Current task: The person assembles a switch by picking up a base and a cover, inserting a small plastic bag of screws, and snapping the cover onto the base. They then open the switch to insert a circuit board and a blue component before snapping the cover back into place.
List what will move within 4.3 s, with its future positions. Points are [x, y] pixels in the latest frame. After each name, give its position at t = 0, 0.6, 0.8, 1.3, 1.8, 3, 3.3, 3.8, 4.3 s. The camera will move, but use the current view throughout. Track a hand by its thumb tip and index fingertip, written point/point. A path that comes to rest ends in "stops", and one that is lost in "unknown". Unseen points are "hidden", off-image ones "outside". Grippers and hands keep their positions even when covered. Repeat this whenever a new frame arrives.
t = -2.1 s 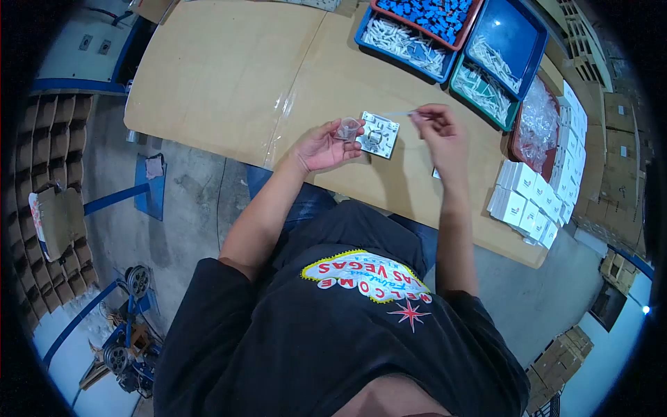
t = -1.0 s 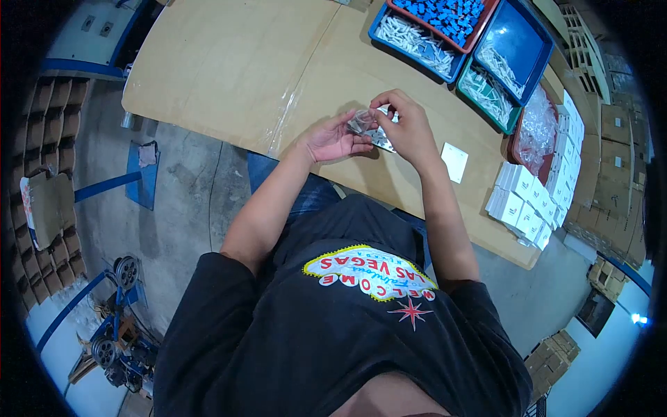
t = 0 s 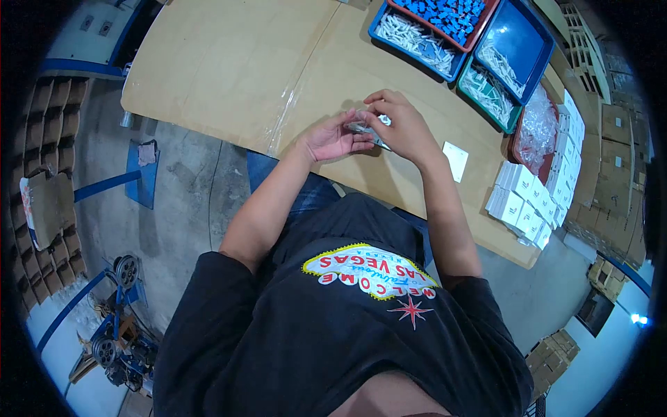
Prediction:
small clear plastic bag: [362, 122] [382, 108] [390, 109] [394, 119] [398, 123] stops
left hand: [350, 108]/[370, 116] [372, 115]/[388, 111] [374, 108]/[394, 104] [383, 111]/[385, 102] [390, 115]/[392, 107] [388, 112]/[388, 105] [389, 113]/[390, 105] [392, 116]/[392, 107] [398, 121]/[396, 111]
right hand: [368, 119]/[370, 114] [400, 115]/[400, 99] [406, 117]/[405, 105] [412, 123]/[411, 114] [415, 123]/[412, 118] [413, 120]/[412, 115] [413, 121]/[412, 117] [411, 120]/[408, 113] [408, 122]/[406, 115]

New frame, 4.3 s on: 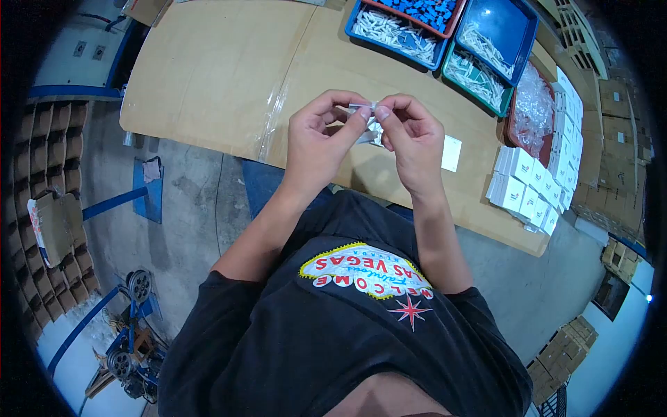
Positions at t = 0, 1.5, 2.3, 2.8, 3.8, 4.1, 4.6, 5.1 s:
small clear plastic bag: [370, 119] [387, 106] [368, 124] [369, 125] [373, 135] stops
left hand: [367, 112]/[365, 103] [382, 96]/[388, 89] [363, 119]/[362, 105] [362, 120]/[362, 114] [366, 142]/[362, 133] [366, 137]/[362, 130] [367, 147]/[366, 137] [368, 154]/[369, 136]
right hand: [379, 112]/[376, 106] [403, 102]/[402, 98] [383, 128]/[378, 121] [381, 132]/[378, 127] [388, 141]/[385, 135] [389, 146]/[387, 139] [390, 145]/[389, 140] [393, 145]/[391, 142]

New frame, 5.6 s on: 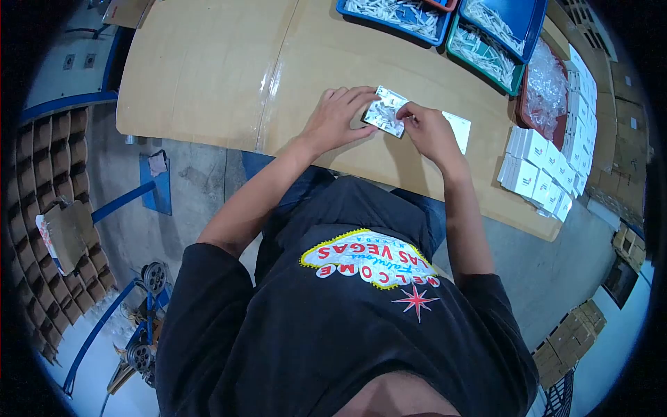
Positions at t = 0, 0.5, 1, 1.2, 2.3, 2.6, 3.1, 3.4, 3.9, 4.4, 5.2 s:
small clear plastic bag: [387, 113] [390, 116] [390, 116] [390, 116] [390, 116] [390, 116] [390, 116] [390, 116] [390, 116] [390, 116] [372, 122]
white square switch base: [387, 112] [390, 111] [393, 112] [391, 111] [387, 110] [387, 111] [383, 111] [383, 111] [383, 110] [390, 108] [376, 121]
white square switch cover: [456, 131] [456, 131] [456, 131] [456, 131] [456, 131] [456, 131] [456, 131] [456, 131] [456, 131] [453, 132] [492, 141]
small blue connector: hidden hidden hidden hidden [401, 97] [402, 94] [381, 94] [380, 94] [379, 94] [379, 94] [402, 104]
left hand: [372, 132]/[376, 105] [380, 136]/[377, 83] [386, 132]/[380, 82] [385, 132]/[379, 82] [382, 129]/[380, 83] [380, 128]/[379, 82] [381, 128]/[375, 83] [382, 127]/[375, 84] [382, 129]/[376, 85] [385, 129]/[378, 83] [343, 81]/[403, 86]
right hand: [407, 121]/[401, 115] [424, 98]/[420, 95] outside outside [404, 105]/[399, 88] [400, 104]/[398, 88] [380, 104]/[384, 88] [379, 104]/[385, 90] [386, 112]/[389, 90] [456, 140]/[475, 136] [512, 142]/[508, 130]

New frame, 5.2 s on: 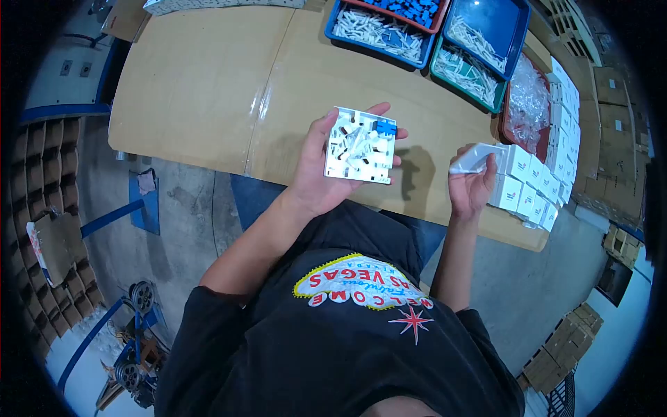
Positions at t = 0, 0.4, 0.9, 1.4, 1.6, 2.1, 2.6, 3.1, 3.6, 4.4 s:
small clear plastic bag: [357, 146] [359, 147] [364, 151] [368, 154] [375, 155] hidden hidden hidden hidden hidden
white square switch base: [361, 146] [362, 147] [364, 153] [367, 155] [372, 157] [365, 165] [367, 169] [369, 169] [371, 170] [411, 172]
white square switch cover: [474, 160] [470, 149] [448, 146] [440, 146] [421, 146] [382, 168] [381, 170] [382, 170] [384, 169] [415, 161]
small blue connector: [386, 128] [386, 130] [387, 140] [388, 144] [392, 145] hidden hidden hidden hidden hidden
left hand: [330, 108]/[387, 111] [324, 107]/[387, 113] [330, 115]/[385, 123] [335, 118]/[386, 127] [341, 119]/[391, 129] [353, 129]/[394, 133] [352, 133]/[392, 137] [355, 137]/[389, 140] [352, 134]/[394, 134] [393, 194]/[391, 132]
right hand: [494, 160]/[490, 148] [488, 148]/[474, 131] [489, 142]/[454, 108] [483, 137]/[434, 103] [432, 176]/[428, 113] [355, 211]/[372, 149] [356, 213]/[369, 152] [360, 215]/[366, 155] [363, 217]/[366, 159] [441, 197]/[447, 152]

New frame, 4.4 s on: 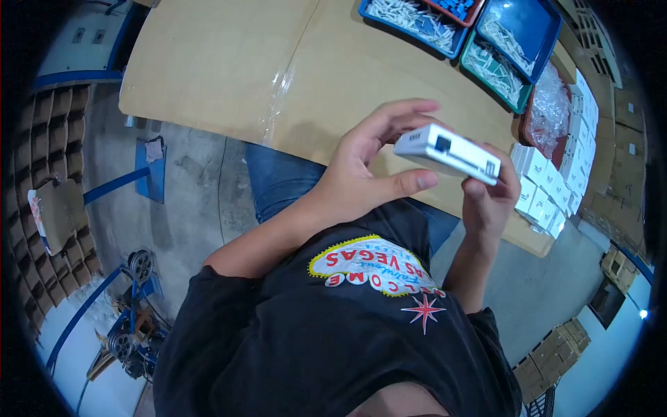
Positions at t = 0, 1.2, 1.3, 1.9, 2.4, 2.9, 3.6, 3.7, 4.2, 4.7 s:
white square switch base: [445, 156] [435, 163] [432, 162] [451, 143] [443, 146] [444, 147] outside outside outside outside
white square switch cover: [452, 146] [440, 157] [437, 156] [465, 138] [455, 137] [459, 129] outside outside outside outside
left hand: [432, 175]/[435, 113] [411, 179]/[425, 148] [411, 174]/[423, 145] [401, 211]/[420, 171] unknown
right hand: [474, 185]/[481, 142] [435, 196]/[451, 155] [432, 188]/[447, 150] [433, 150]/[453, 108] [429, 158]/[443, 123] [444, 146]/[453, 124] outside outside unknown

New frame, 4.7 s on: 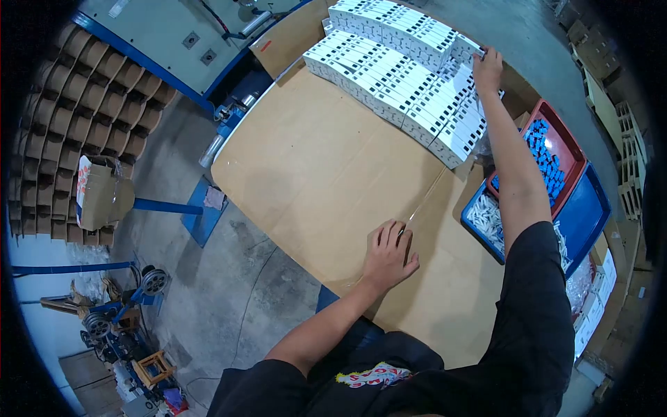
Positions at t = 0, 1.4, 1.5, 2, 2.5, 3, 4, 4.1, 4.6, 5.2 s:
white switch box with cover: hidden [528, 388] [528, 388] [528, 388] [528, 388] [528, 388] [530, 386] [531, 385] [517, 379] [455, 366]
left hand: [416, 255]/[409, 233] [415, 260]/[413, 239] [420, 275]/[426, 258] [453, 340]/[469, 332] [445, 326]/[460, 313] [448, 327]/[460, 314] [445, 327]/[456, 314] [445, 327]/[455, 314] [464, 334]/[471, 315] [452, 389]/[464, 353]
right hand: [475, 53]/[484, 49] [480, 341]/[482, 339] [480, 341]/[481, 340] [479, 342]/[481, 340] [483, 345]/[483, 342] [481, 345]/[482, 343] [544, 377]/[549, 382] [543, 377]/[550, 381] [502, 393]/[540, 378] [441, 386]/[464, 366]

